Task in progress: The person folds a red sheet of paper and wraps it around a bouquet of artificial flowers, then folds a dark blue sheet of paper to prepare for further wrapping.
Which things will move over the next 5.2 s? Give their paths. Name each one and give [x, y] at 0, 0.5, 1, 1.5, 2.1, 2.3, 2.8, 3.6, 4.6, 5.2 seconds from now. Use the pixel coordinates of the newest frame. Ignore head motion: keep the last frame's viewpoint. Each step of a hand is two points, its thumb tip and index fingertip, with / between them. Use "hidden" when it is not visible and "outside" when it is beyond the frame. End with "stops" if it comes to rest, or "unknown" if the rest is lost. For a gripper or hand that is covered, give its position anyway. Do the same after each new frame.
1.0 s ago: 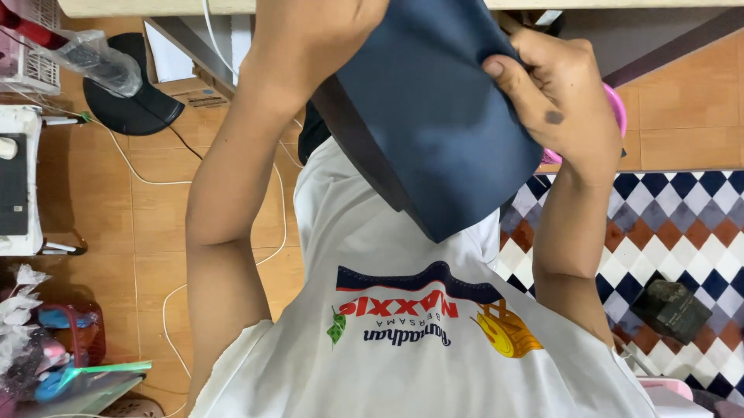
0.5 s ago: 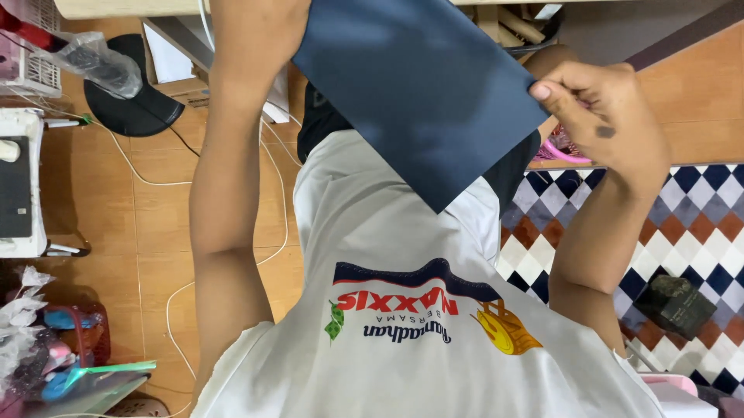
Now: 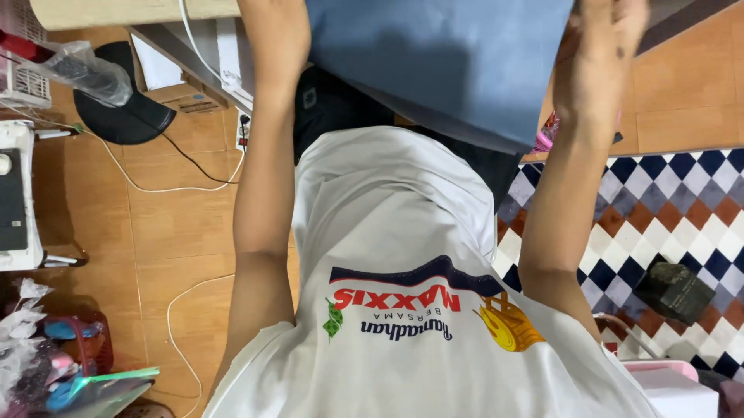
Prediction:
dark blue paper sheet: [436, 60] [399, 60] [467, 107] [447, 76] [447, 75] [444, 78] [439, 70] [429, 84] [427, 76] [424, 79]
left hand: outside [231, 12]/[255, 37] [348, 34]/[377, 8] [358, 30]/[370, 32] [348, 13]/[335, 56] [339, 12]/[336, 54] [325, 15]/[323, 56] [330, 3]/[330, 21] [325, 2]/[303, 57] [321, 3]/[310, 52]
right hand: outside/[589, 14] [494, 68]/[494, 47] [489, 106]/[488, 62] [534, 68]/[543, 59] [536, 58]/[537, 41] [542, 55]/[535, 26] [541, 51]/[519, 22] [536, 41]/[512, 13] [537, 41]/[513, 48] [529, 46]/[507, 61]

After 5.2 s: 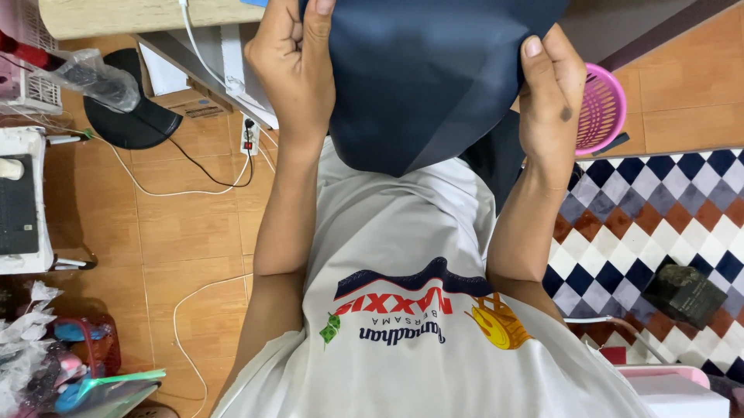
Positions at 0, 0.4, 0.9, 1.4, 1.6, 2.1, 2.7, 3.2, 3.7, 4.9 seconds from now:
dark blue paper sheet: [424, 72] [423, 76] [425, 73] [439, 81] [438, 78] [439, 79] [471, 78] [504, 67] [472, 85] [444, 81]
left hand: outside/[309, 45] outside/[307, 47] outside/[306, 49] [333, 16]/[345, 44] [330, 11]/[344, 17] [325, 3]/[314, 57] [368, 25]/[353, 74] [410, 55]/[384, 94] [379, 37]/[364, 75] [364, 48]/[364, 50]
right hand: [532, 37]/[510, 53] [529, 41]/[506, 48] [532, 40]/[507, 53] [558, 29]/[536, 25] [564, 33]/[542, 24] [562, 45]/[556, 4] [603, 42]/outside [651, 37]/[695, 7] [602, 39]/outside [555, 47]/[538, 43]

